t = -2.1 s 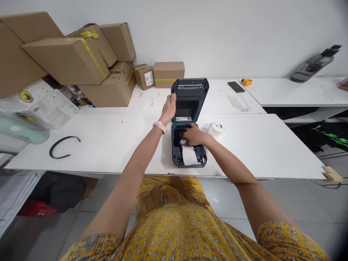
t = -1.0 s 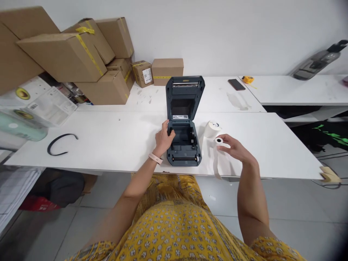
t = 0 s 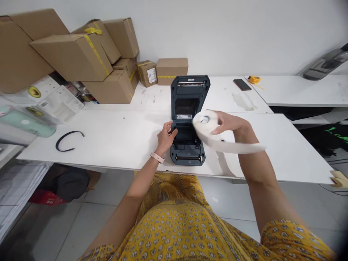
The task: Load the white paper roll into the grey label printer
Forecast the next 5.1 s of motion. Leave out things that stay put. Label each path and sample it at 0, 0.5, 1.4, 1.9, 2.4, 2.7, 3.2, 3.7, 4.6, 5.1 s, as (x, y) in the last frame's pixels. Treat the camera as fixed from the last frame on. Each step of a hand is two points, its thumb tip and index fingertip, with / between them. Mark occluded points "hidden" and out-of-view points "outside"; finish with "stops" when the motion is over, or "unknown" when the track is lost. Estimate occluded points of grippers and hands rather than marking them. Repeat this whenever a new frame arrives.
grey label printer with hinged lid: (188, 120) (188, 119) (187, 121) (189, 137) (188, 139) stops
large white paper roll: (206, 123) (183, 135) stops
left hand: (176, 130)/(173, 124) (175, 130)/(173, 123) (184, 160)/(187, 156) (186, 163)/(189, 164) (184, 165)/(187, 166) (184, 168)/(188, 168) (183, 174)/(187, 173) (179, 157)/(168, 142) (184, 169)/(183, 176) (189, 170)/(185, 176)
right hand: (209, 135)/(198, 123) (185, 142)/(183, 133) (206, 77)/(197, 73) (203, 154)/(199, 142) (201, 162)/(197, 151) (203, 161)/(196, 150) (203, 164)/(194, 154) (202, 164)/(192, 155) (204, 159)/(193, 148) (203, 156)/(192, 147)

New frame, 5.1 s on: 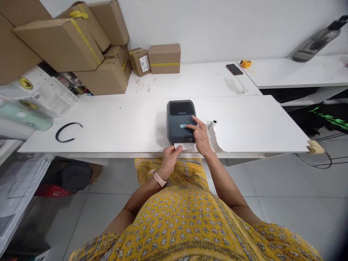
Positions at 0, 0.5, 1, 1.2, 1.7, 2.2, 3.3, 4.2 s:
grey label printer with hinged lid: (181, 122) (181, 122) (182, 119) (183, 116) (181, 105) stops
small white paper roll: (213, 124) (213, 124) (213, 124) (213, 124) (213, 124) (213, 124) hidden (213, 116)
large white paper roll: (180, 117) (180, 117) (180, 117) (180, 117) (180, 117) (180, 117) (207, 106) (202, 108)
left hand: (184, 145)/(181, 152) (165, 138)/(169, 143) (168, 128)/(168, 119) (163, 119)/(165, 109) (170, 109)/(166, 105) (171, 112)/(168, 108) stops
right hand: (196, 131)/(186, 126) (188, 130)/(183, 127) (199, 126)/(193, 115) (206, 116)/(196, 103) (195, 46)/(184, 55) (180, 100)/(178, 96) (208, 113)/(203, 101) (213, 122)/(211, 122)

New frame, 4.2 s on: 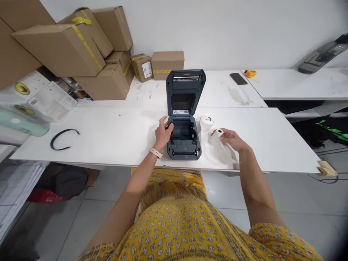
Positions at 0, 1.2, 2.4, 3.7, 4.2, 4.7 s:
grey label printer with hinged lid: (184, 116) (184, 115) (184, 135) (184, 135) (183, 135) (184, 128)
small white paper roll: (218, 134) (183, 137) hidden hidden hidden (181, 135)
left hand: (172, 125)/(168, 118) (175, 147)/(179, 132) (182, 164)/(181, 158) (186, 165)/(180, 174) (168, 150)/(167, 139) (163, 124)/(161, 117)
right hand: (217, 139)/(214, 136) (183, 133)/(181, 131) (196, 156)/(189, 145) (197, 154)/(189, 147) (190, 150)/(184, 143) (206, 115)/(203, 92)

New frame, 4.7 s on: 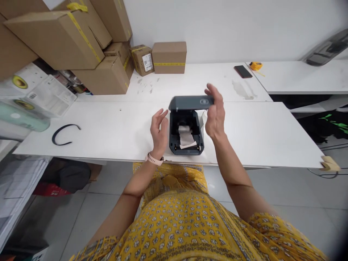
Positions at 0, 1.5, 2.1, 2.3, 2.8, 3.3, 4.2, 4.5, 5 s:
grey label printer with hinged lid: (187, 122) (187, 111) (187, 111) (187, 111) (187, 108) (187, 109) (186, 113) (186, 125) (187, 130)
small white paper roll: (184, 130) (213, 123) (217, 133) stops
large white paper roll: (206, 117) (206, 117) (206, 117) (211, 118) (187, 121) (181, 126) (184, 129) (184, 129) hidden
left hand: (166, 118)/(164, 110) (174, 131)/(172, 112) (174, 131)/(171, 113) (174, 131)/(170, 112) (174, 132)/(170, 113) (174, 131)/(174, 116) (186, 155)/(188, 156) (184, 161)/(190, 164) (182, 162)/(179, 145)
right hand: (212, 108)/(208, 84) (209, 131)/(205, 122) (220, 125)/(221, 112) (208, 124)/(207, 113) (193, 129)/(184, 116) (183, 134)/(181, 125) (201, 56)/(188, 60) (200, 124)/(192, 112) (198, 157)/(191, 143)

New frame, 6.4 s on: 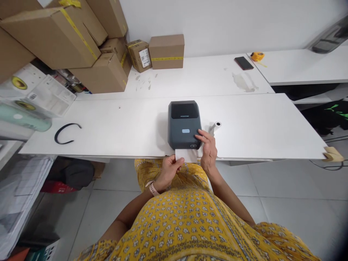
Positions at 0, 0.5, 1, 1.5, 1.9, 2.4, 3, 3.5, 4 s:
grey label printer with hinged lid: (185, 125) (184, 124) (185, 122) (184, 125) (184, 125) (184, 124) (185, 116) (184, 105) (185, 106)
left hand: (186, 157)/(181, 164) (171, 142)/(162, 132) (175, 139)/(168, 128) (186, 155)/(182, 162) (170, 152)/(172, 159) (168, 136)/(169, 126) (157, 112)/(159, 104) (172, 114)/(170, 111) (172, 114)/(167, 109)
right hand: (206, 145)/(195, 136) (204, 149)/(195, 137) (206, 146)/(193, 137) (198, 147)/(191, 137) (192, 137)/(184, 132) (206, 140)/(205, 125) (206, 110)/(206, 89) (201, 50)/(197, 48) (179, 128)/(175, 115)

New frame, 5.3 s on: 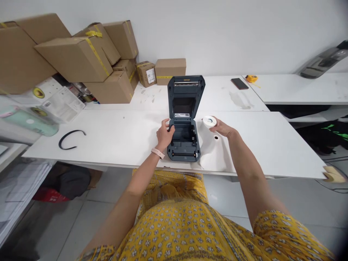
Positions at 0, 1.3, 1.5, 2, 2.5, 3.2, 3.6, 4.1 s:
grey label printer with hinged lid: (184, 120) (185, 119) (185, 120) (184, 119) (184, 119) (184, 136) stops
small white paper roll: (215, 140) (182, 138) (184, 140) (184, 141) (181, 139) hidden hidden hidden
left hand: (172, 127)/(169, 120) (174, 127)/(176, 126) (176, 127)/(177, 125) (182, 151)/(184, 143) (186, 157)/(186, 159) (182, 167)/(186, 168) (180, 162)/(179, 152) (176, 171)/(174, 164)
right hand: (207, 130)/(204, 118) (180, 138)/(179, 139) (180, 138)/(182, 140) (182, 138)/(184, 140) (187, 105)/(181, 103) (195, 155)/(187, 145) (196, 160)/(187, 148) (198, 161)/(192, 147)

